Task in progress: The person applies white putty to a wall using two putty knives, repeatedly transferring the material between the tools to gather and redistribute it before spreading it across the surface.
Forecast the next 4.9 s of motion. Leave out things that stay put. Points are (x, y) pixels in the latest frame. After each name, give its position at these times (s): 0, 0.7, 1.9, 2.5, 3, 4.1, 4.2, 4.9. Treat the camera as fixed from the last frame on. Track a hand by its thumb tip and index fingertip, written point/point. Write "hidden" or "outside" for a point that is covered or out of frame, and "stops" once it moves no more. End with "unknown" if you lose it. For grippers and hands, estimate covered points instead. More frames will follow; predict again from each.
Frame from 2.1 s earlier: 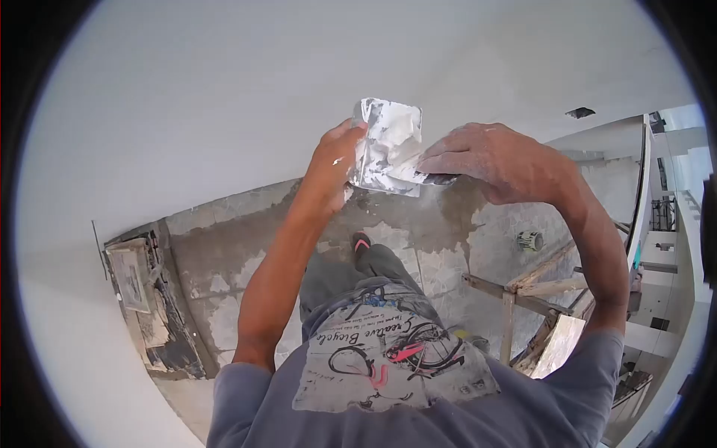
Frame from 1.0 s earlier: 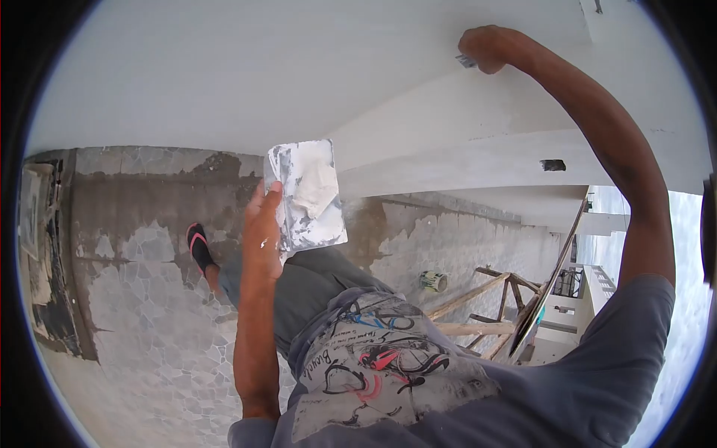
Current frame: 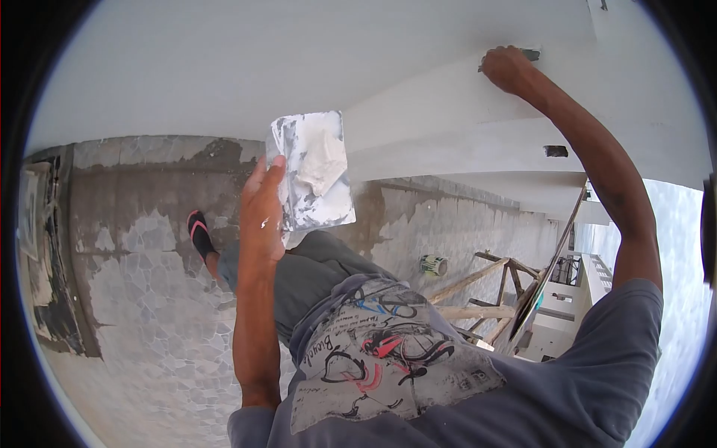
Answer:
putty knife with black grip: (509, 58) (511, 129) (509, 61) (493, 69) (485, 54) (474, 60) (476, 62) (490, 132)
left hand: (279, 156)/(290, 146) (286, 140)/(298, 134) (290, 147)/(304, 142) (291, 141)/(299, 143) (291, 144)/(301, 144) (288, 147)/(293, 148) stops
right hand: (493, 67)/(495, 71) (494, 148)/(492, 120) (505, 70)/(497, 67) (484, 77)/(475, 68) (476, 63)/(477, 65) (466, 71)/(464, 64) (466, 72)/(465, 66) (477, 144)/(477, 135)

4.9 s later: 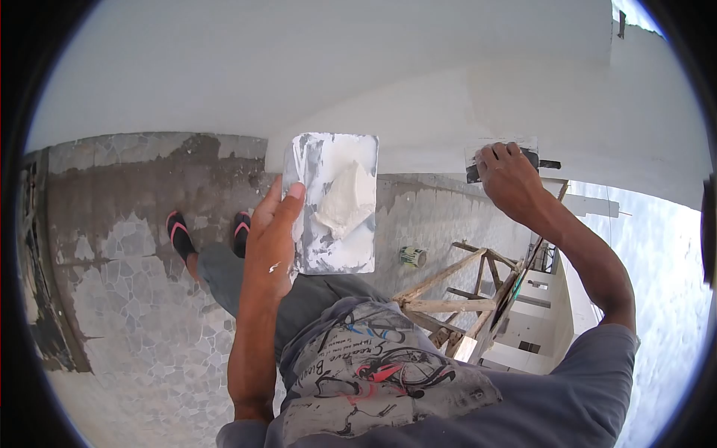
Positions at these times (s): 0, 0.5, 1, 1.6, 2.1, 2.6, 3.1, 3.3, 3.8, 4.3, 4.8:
putty knife with black grip: (502, 160) (484, 79) (500, 163) (503, 79) (504, 158) (476, 81) (490, 178) (474, 183) (507, 84) (478, 207) (398, 182)
right hand: (487, 172)/(488, 161) (473, 88)/(476, 85) (490, 177)/(484, 156) (497, 89)/(492, 78) (492, 170)/(491, 154) (466, 90)/(467, 84) (481, 197)/(479, 183) (499, 197)/(479, 172) (497, 90)/(498, 89) (503, 214)/(486, 199) (442, 189)/(391, 171)

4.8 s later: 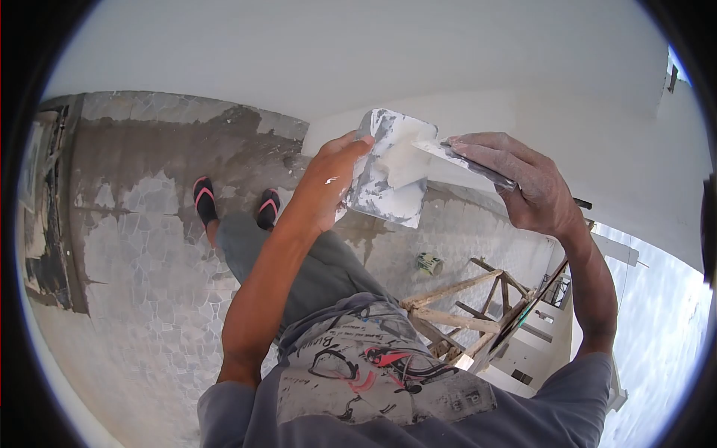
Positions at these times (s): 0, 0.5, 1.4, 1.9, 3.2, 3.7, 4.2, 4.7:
wide silver putty knife: (391, 167) (388, 169) (359, 178) (352, 186) (370, 186) (360, 191) stops
putty knife with black grip: (462, 161) (444, 182) (494, 88) (505, 103) (512, 175) (493, 108) (494, 132) (496, 157)
left hand: (371, 137)/(385, 142) (365, 140)/(378, 144) (336, 157)/(348, 154) (330, 166)/(339, 164) (347, 165)/(356, 157) (332, 169)/(341, 163) stops
right hand: (495, 178)/(461, 148) (480, 192)/(434, 174) (519, 91)/(510, 91) (499, 114)/(500, 112) (500, 186)/(497, 168) (487, 115)/(486, 109) (481, 142)/(485, 139) (489, 167)/(484, 151)

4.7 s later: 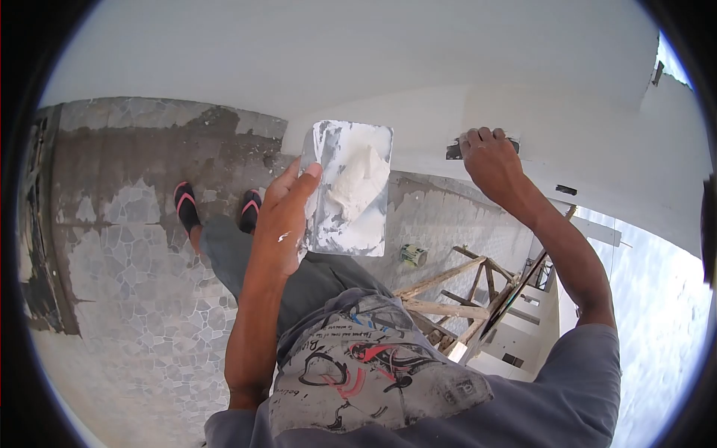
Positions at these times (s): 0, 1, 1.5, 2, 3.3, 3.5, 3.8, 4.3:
wide silver putty knife: (347, 188) (359, 192) (340, 201) (350, 188) (353, 189) (348, 193) (345, 197) (347, 202)
putty knife with black grip: (483, 146) (492, 167) (465, 98) (467, 104) (469, 165) (461, 104) (462, 101) (456, 175)
left hand: (316, 164)/(326, 153) (329, 166)/(337, 155) (309, 182)/(318, 170) (318, 166)/(327, 156) (321, 163)/(332, 151) (315, 171)/(327, 159) (313, 174)/(323, 163) (312, 179)/(324, 162)
right hand: (476, 155)/(471, 139) (487, 176)/(480, 157) (456, 107)/(456, 99) (456, 113)/(455, 103) (469, 170)/(463, 154) (455, 114)/(455, 106) (454, 110)/(454, 104) (447, 185)/(447, 168)

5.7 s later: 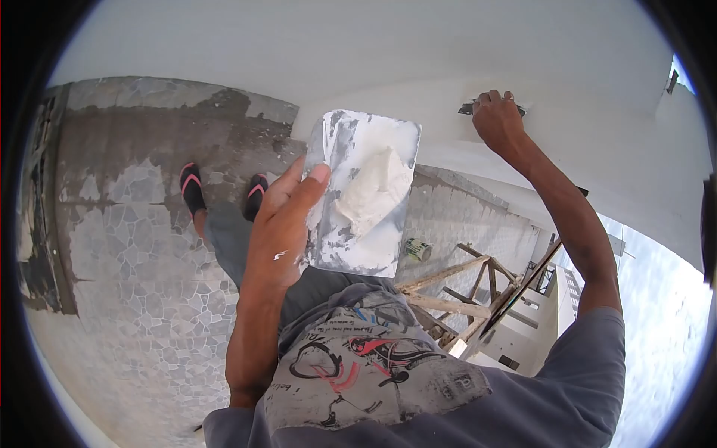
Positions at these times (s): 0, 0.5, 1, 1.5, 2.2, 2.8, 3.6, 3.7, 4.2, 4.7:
wide silver putty knife: (360, 193) (364, 193) hidden hidden (395, 195) (404, 194) (403, 197) (388, 193) stops
putty knife with black grip: (492, 108) (480, 163) (484, 128) (525, 105) (533, 157) (568, 159) (565, 162) (558, 159) (580, 166) (535, 160)
right hand: (485, 116)/(485, 110) (478, 172)/(474, 161) (476, 135)/(478, 131) (521, 111)/(522, 108) (523, 172)/(522, 143) (558, 169)/(567, 154) (553, 174)/(561, 146) (547, 172)/(551, 141) (570, 172)/(581, 156) (527, 177)/(532, 147)

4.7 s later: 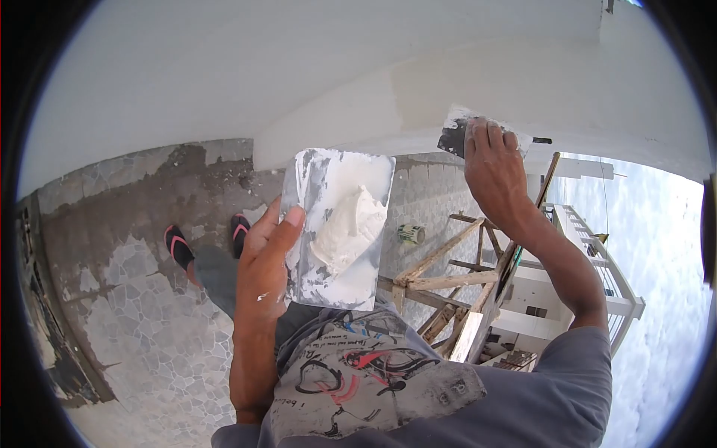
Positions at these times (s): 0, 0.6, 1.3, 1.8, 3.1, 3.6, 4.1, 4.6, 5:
wide silver putty knife: (337, 228) (345, 230) (342, 229) (348, 229) (347, 227) (331, 235) (333, 231) (345, 230) (354, 229)
putty knife with black grip: (484, 137) (524, 136) (485, 132) (510, 147) (445, 145) (445, 69) (452, 146) (450, 147) (454, 127)
left hand: (293, 210)/(310, 187) (302, 209)/(318, 184) (298, 210)/(314, 184) (302, 210)/(317, 184) (298, 208)/(315, 182) (281, 224)/(294, 197) (283, 219)/(297, 190) (296, 218)/(311, 192) (306, 216)/(320, 191)
right hand: (480, 156)/(477, 124) (518, 157)/(519, 121) (487, 147)/(481, 121) (516, 150)/(502, 123) (457, 154)/(448, 139) (448, 73)/(448, 69) (452, 159)/(443, 141) (450, 163)/(439, 137) (449, 148)/(452, 134)

